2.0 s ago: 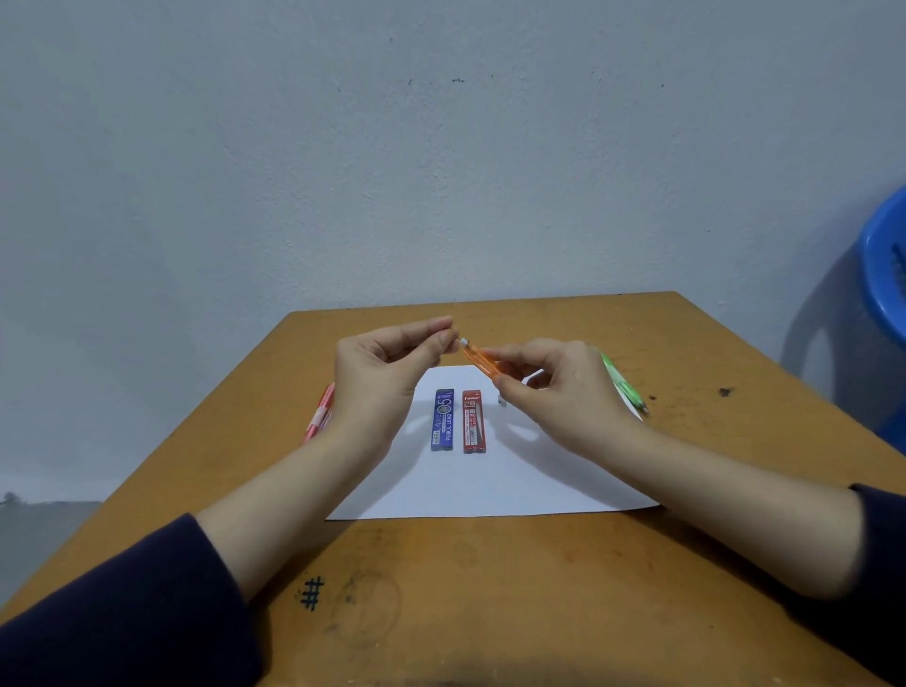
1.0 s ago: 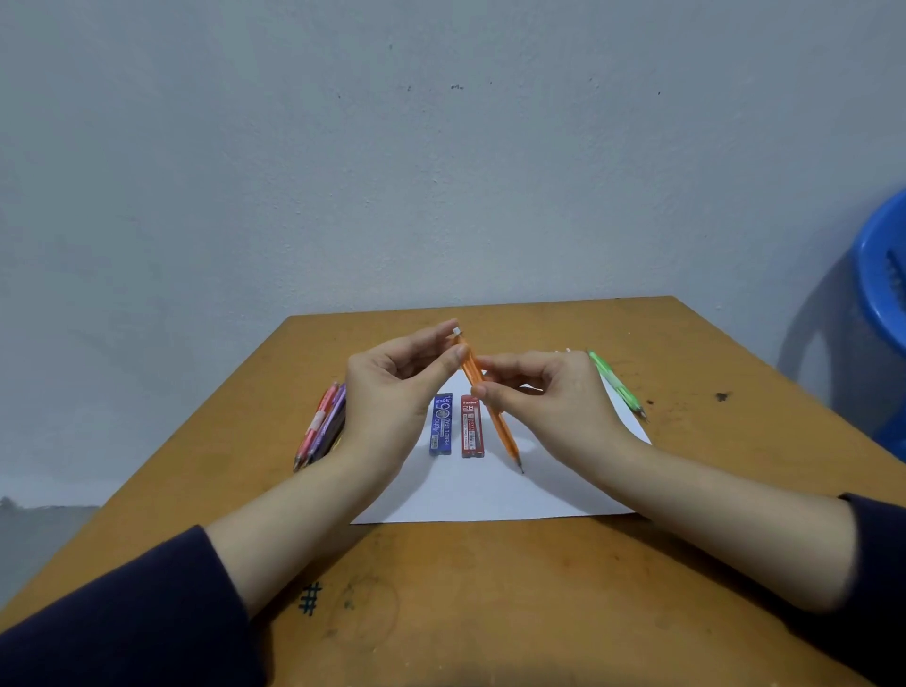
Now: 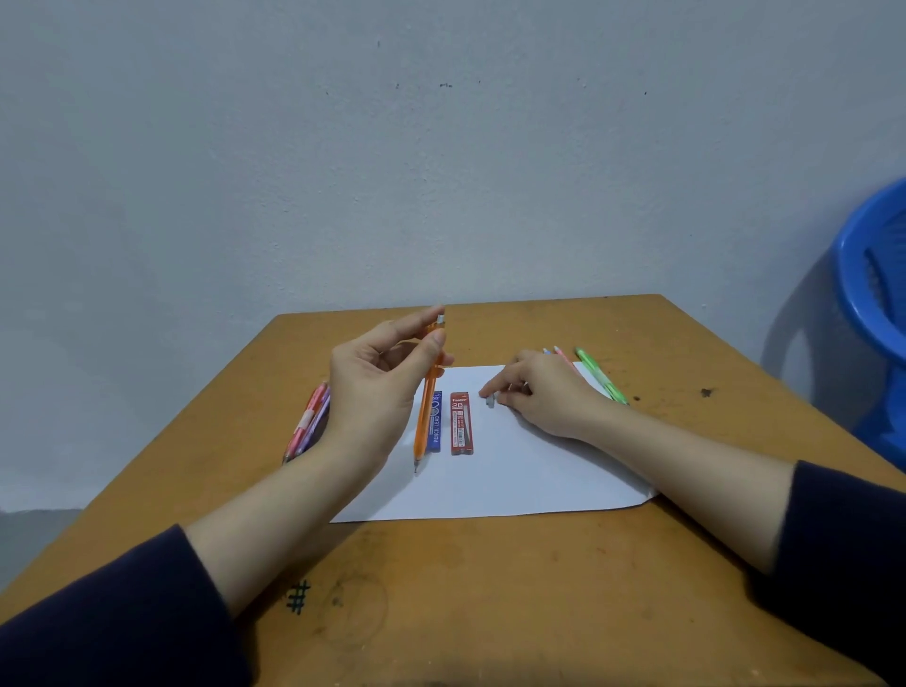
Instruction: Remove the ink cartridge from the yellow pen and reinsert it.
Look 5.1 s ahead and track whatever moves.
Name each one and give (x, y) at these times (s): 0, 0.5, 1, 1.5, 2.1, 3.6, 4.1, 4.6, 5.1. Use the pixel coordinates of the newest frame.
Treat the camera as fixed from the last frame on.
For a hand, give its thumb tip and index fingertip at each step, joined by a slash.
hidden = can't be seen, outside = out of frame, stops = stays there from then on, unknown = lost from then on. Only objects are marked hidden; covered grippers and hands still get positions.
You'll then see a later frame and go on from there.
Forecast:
orange mechanical pencil with metal tip: (429, 395) (417, 410) (455, 373) (460, 377) (446, 383) (438, 382) (434, 380) stops
small silver pencil cap: (491, 402) (491, 402) (491, 402) (491, 402) (491, 402) (491, 402) (487, 402) (484, 373) (477, 360)
small white pencil eraser: (487, 399) (490, 397) (485, 365) (483, 365) (480, 369) (475, 360) stops
left hand: (439, 333)/(443, 304) (442, 339)/(450, 317) (468, 379)/(470, 361) (474, 382)/(478, 362) (468, 382)/(470, 368) (467, 373)/(462, 363) stops
right hand: (502, 389)/(481, 390) (497, 390)/(490, 397) (496, 358)/(485, 363) (496, 356)/(483, 360) (493, 357)/(485, 362) (489, 375)/(477, 354) (483, 400)/(476, 389) (488, 372)/(478, 368) (487, 360)/(478, 352)

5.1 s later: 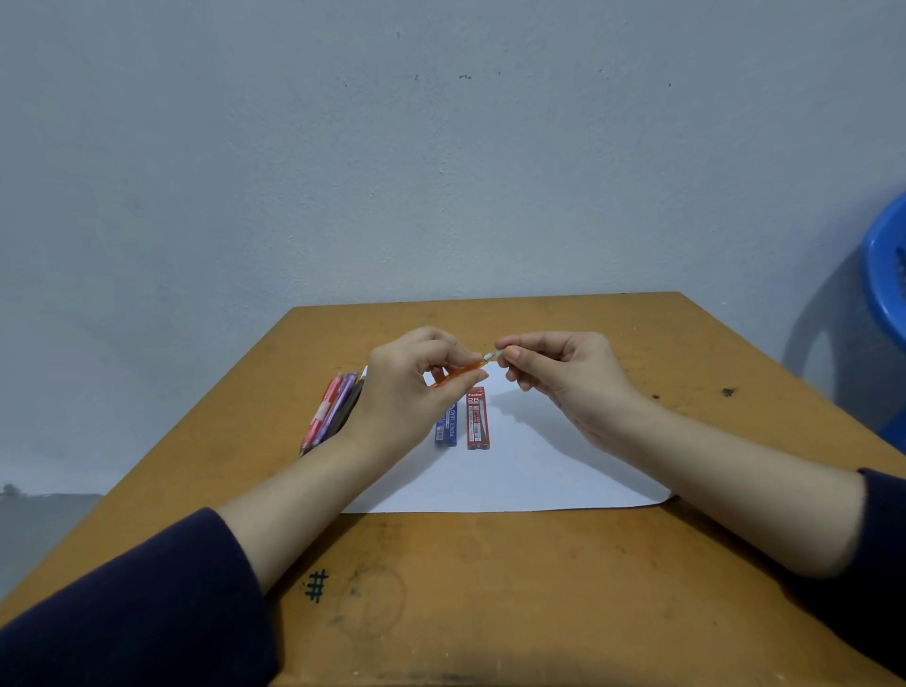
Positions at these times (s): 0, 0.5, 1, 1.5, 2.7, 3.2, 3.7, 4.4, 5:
orange mechanical pencil with metal tip: (449, 377) (452, 383) (454, 383) (456, 390) (549, 365) (555, 365) (555, 369) (553, 366) (538, 348)
small silver pencil cap: (497, 354) (495, 360) (496, 363) (506, 359) (586, 307) (603, 305) (601, 310) (599, 307) (573, 292)
left hand: (480, 370)/(478, 356) (485, 375)/(479, 365) (485, 378)/(477, 372) (474, 380)/(493, 358) (497, 381)/(513, 395) (499, 382)/(533, 444) (501, 380)/(538, 450) (502, 379)/(538, 448) (507, 398)/(512, 394)
right hand: (505, 355)/(496, 346) (503, 354)/(494, 352) (501, 357)/(497, 364) (505, 347)/(508, 365) (581, 302)/(562, 317) (588, 293)/(593, 323) (586, 301)/(596, 323) (588, 294)/(591, 322) (553, 301)/(526, 300)

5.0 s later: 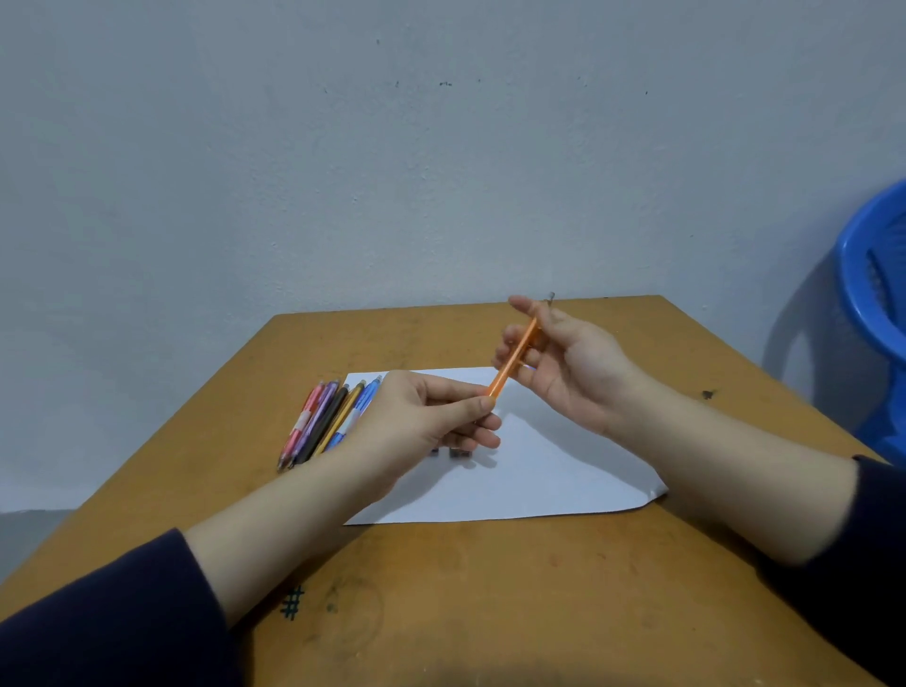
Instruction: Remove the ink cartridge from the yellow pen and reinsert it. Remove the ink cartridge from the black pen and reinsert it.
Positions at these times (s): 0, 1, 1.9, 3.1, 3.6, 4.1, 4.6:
orange mechanical pencil with metal tip: (517, 354) (556, 384) (531, 366) (533, 377) stops
bright orange pencil with clear tip: (371, 413) (371, 413) (371, 413) (346, 436) (388, 383) (393, 363) (411, 372)
small silver pencil cap: (551, 297) (524, 341) (519, 357) (517, 359) (517, 359) hidden hidden
clear plastic pencil cap: hidden hidden hidden hidden (418, 373) (455, 349) (482, 361)
left hand: (487, 405)/(493, 401) (469, 415)/(450, 373) (470, 414)/(452, 373) (387, 401)/(387, 380) (407, 385)/(407, 372) (428, 368)/(438, 347) (448, 377)/(462, 356)
right hand: (533, 306)/(506, 306) (526, 360)/(529, 350) (533, 355)/(543, 371) (448, 450)/(438, 390) (447, 448)/(441, 378) (475, 373)/(457, 338) (481, 364)/(480, 354)

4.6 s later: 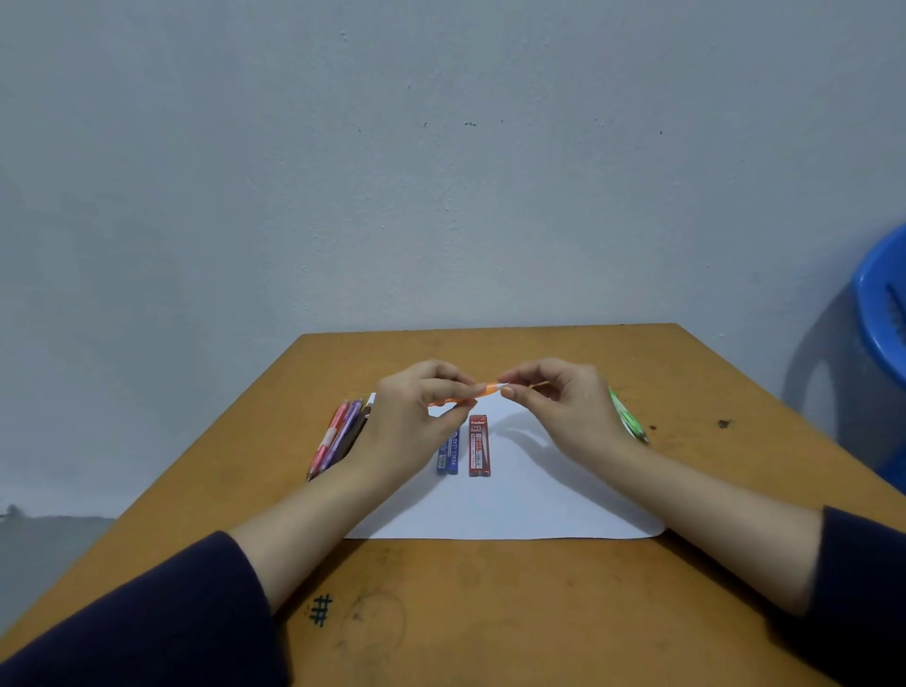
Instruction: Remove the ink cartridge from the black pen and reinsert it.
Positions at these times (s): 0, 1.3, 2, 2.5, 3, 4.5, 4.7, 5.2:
bright orange pencil with clear tip: (450, 398) (430, 393) (433, 394) (448, 403) (450, 404) (438, 403) (441, 403) (481, 401)
clear plastic pencil cap: (503, 385) (498, 440) stops
small white eraser plug: hidden (482, 379) (486, 380) (501, 391) (502, 392) (508, 444) stops
left hand: (469, 399)/(483, 380) (450, 394)/(461, 376) (454, 397)/(465, 378) (465, 403)/(479, 390) (466, 405)/(480, 391) (459, 402)/(467, 387) (462, 403)/(470, 387) (482, 403)/(489, 377)
right hand: (500, 388)/(501, 379) (504, 432)/(492, 434) (494, 423)/(485, 405) (506, 388)/(502, 378) (509, 389)/(503, 388) (512, 432)/(507, 434) (513, 430)/(507, 434) (506, 378)/(502, 359)

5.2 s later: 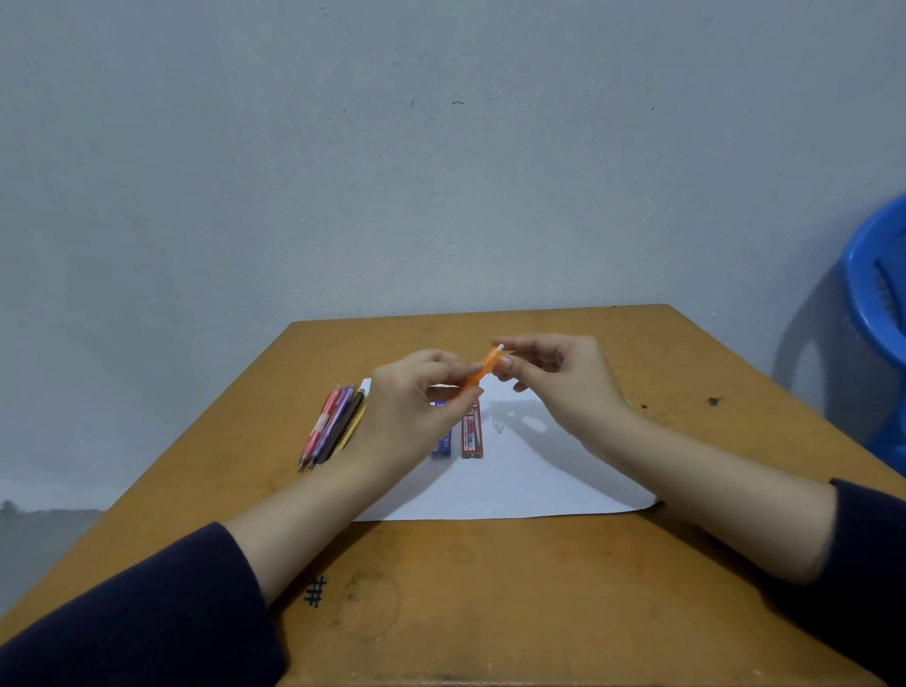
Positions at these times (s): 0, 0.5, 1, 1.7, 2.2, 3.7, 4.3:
bright orange pencil with clear tip: (471, 382) (501, 417) (527, 446) (523, 453) stops
blue pencil lead case: (442, 442) (442, 442) (442, 442) (442, 442) (443, 425) (490, 360) (470, 351)
left hand: (474, 385)/(480, 359) (471, 374)/(475, 363) (438, 394)/(438, 376) (439, 397)/(437, 384) (460, 449)/(452, 383) (494, 412)/(486, 325) (453, 364)/(462, 325)
right hand: (497, 360)/(493, 341) (519, 357)/(508, 351) (526, 396)/(518, 397) (517, 395)/(509, 393) (520, 375)/(500, 368) (518, 338)/(511, 306) (516, 356)/(507, 323)

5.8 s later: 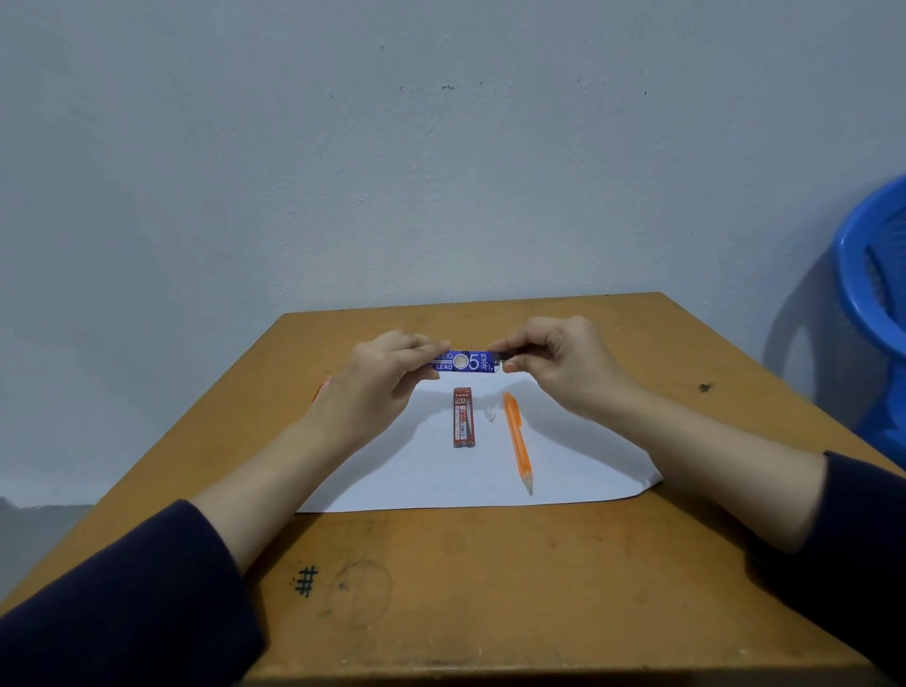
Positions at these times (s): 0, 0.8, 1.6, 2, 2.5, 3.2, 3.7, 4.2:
blue pencil lead case: (462, 361) (500, 323) (498, 334) (493, 335) (489, 340) (493, 334) (496, 335) (504, 327)
left hand: (427, 368)/(441, 344) (467, 351)/(478, 330) (400, 317)/(460, 338) (407, 323)/(464, 346) (414, 322)/(467, 344) (469, 362)/(477, 365) (463, 358)/(467, 365) (438, 342)/(443, 343)
right hand: (508, 358)/(488, 345) (505, 325)/(497, 296) (512, 335)/(488, 302) (509, 332)/(487, 313) (507, 333)/(491, 324) (506, 336)/(492, 318) (501, 340)/(489, 320) (503, 335)/(497, 313)

